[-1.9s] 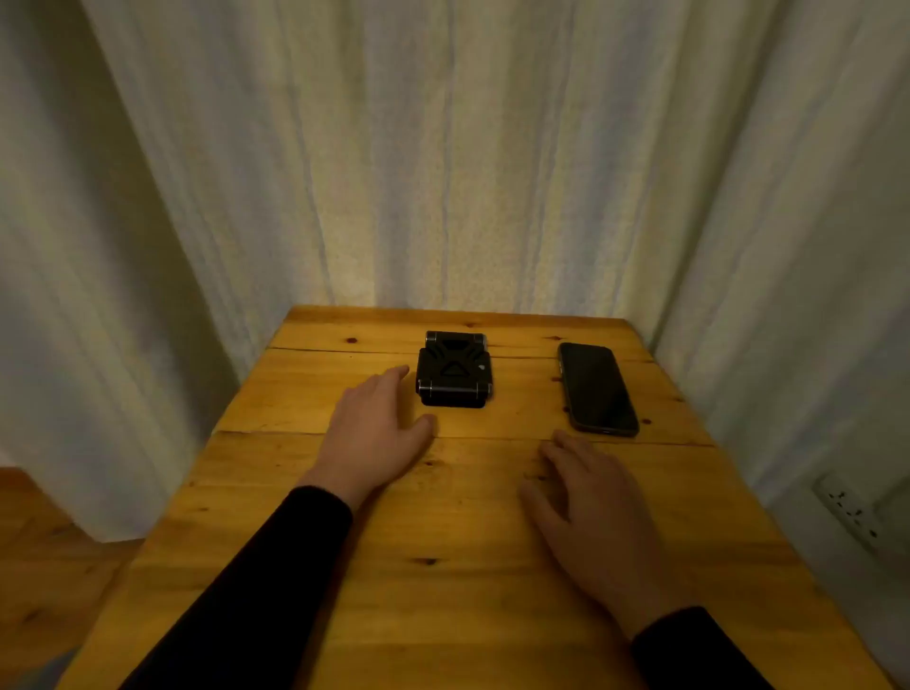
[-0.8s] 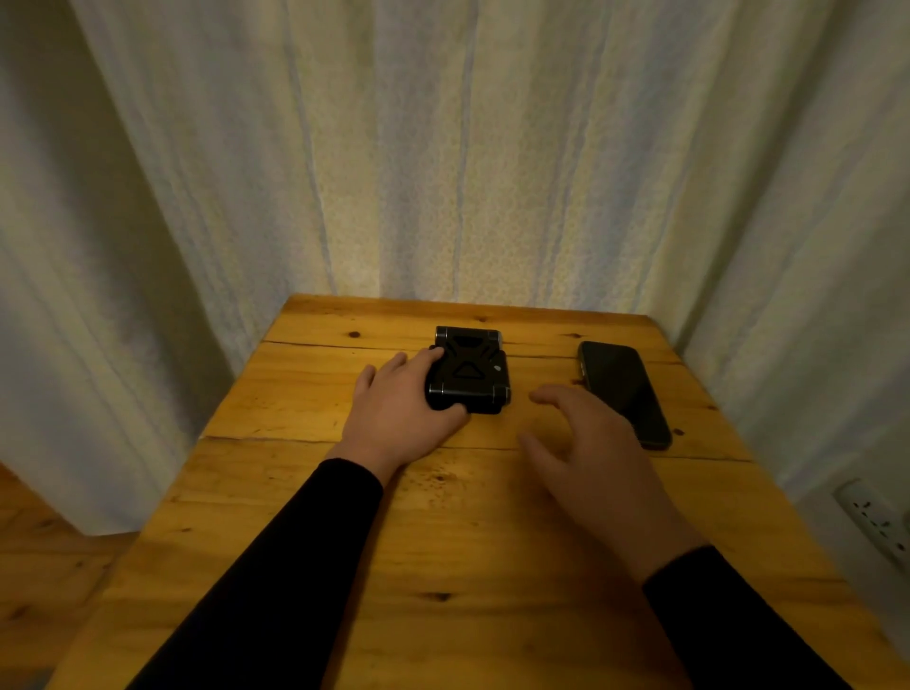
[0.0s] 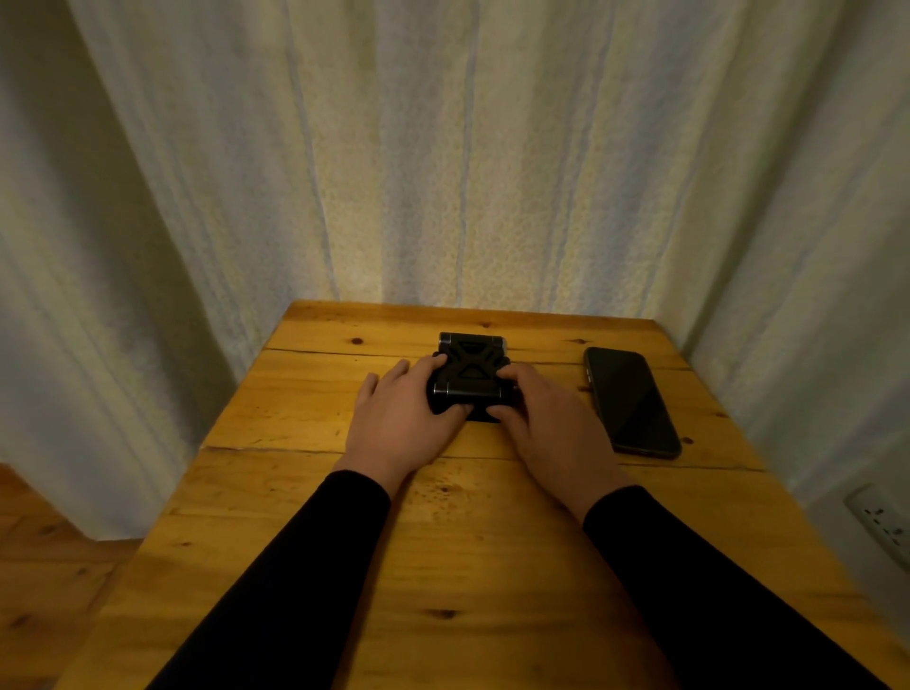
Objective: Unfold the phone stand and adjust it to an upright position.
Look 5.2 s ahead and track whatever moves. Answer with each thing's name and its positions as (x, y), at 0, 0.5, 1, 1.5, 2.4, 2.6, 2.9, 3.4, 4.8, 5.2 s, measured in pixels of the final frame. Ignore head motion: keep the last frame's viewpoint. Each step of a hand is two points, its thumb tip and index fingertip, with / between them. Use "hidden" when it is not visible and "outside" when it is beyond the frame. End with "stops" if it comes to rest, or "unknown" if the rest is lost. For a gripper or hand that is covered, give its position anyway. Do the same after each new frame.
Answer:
black folding phone stand: (473, 374) (474, 371) (474, 347) (475, 342) (475, 340) (474, 339) (473, 339) (475, 340) (476, 341) (477, 351)
right hand: (490, 399)/(498, 365) (502, 340)/(507, 327) (501, 277)/(513, 277) (498, 259)/(504, 274) (491, 299)/(505, 307) (487, 322)/(496, 335) (486, 324)/(495, 336) (492, 323)/(500, 337) (503, 323)/(513, 344) (498, 370)/(504, 381)

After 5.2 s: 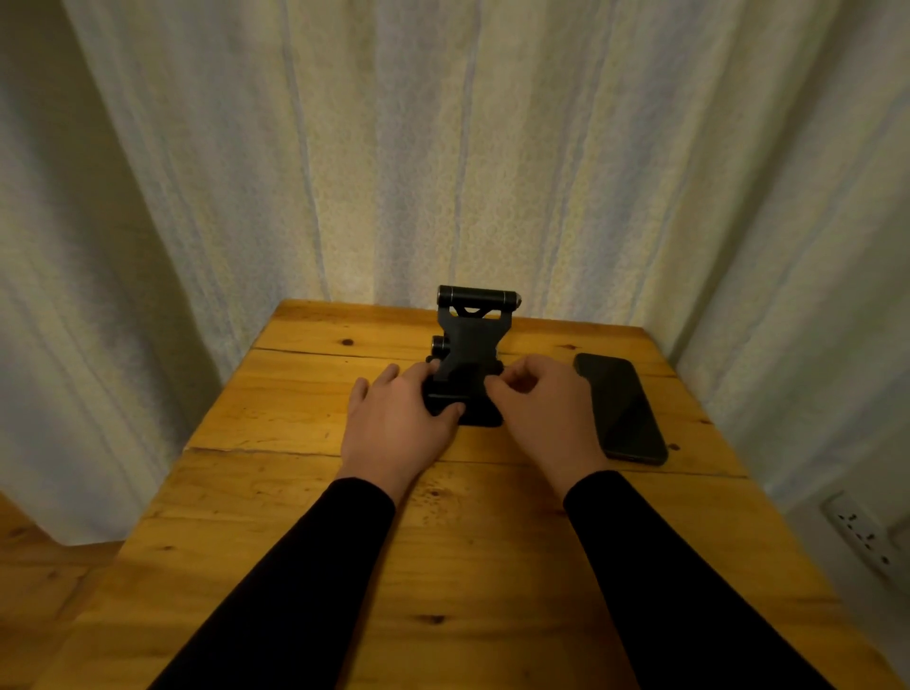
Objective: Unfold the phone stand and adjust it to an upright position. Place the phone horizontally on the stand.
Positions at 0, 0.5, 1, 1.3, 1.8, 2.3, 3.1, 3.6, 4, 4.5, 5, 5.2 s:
black smartphone: (621, 408) (621, 408) (621, 408) (621, 408) (681, 421) (711, 417) (722, 403) (741, 389) (746, 388) (771, 373) (816, 380) (797, 397)
left hand: (458, 399)/(435, 363) (458, 397)/(430, 351) (462, 387)/(414, 334) (461, 391)/(423, 335) (486, 425)/(456, 357) (537, 450)/(518, 374) (613, 433)/(577, 364) (632, 395)/(587, 353) (643, 395)/(597, 353) (651, 397)/(605, 343) (638, 429)/(585, 341) (613, 439)/(556, 346)
right hand: (490, 374)/(496, 386) (487, 386)/(491, 394) (507, 400)/(516, 386) (564, 430)/(586, 405) (636, 452)/(669, 423) (690, 457)/(710, 423) (704, 440)/(716, 411) (683, 428)/(704, 409) (680, 432)/(700, 407) (677, 431)/(701, 395) (677, 431)/(712, 385) (657, 431)/(690, 381)

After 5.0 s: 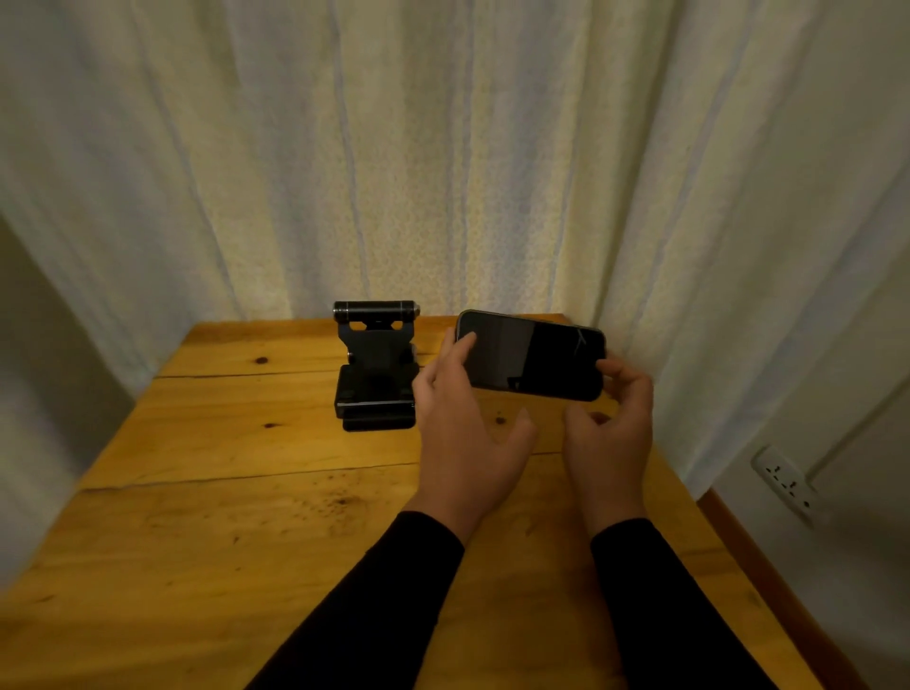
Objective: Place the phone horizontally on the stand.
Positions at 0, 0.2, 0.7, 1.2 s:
black smartphone: (530, 356) (495, 364) (373, 366) (320, 358)
left hand: (525, 413)/(475, 335) (500, 426)/(445, 343) (405, 418)/(344, 335) (348, 404)/(301, 332)
right hand: (574, 410)/(598, 363) (553, 413)/(576, 362) (469, 421)/(485, 359) (432, 412)/(443, 351)

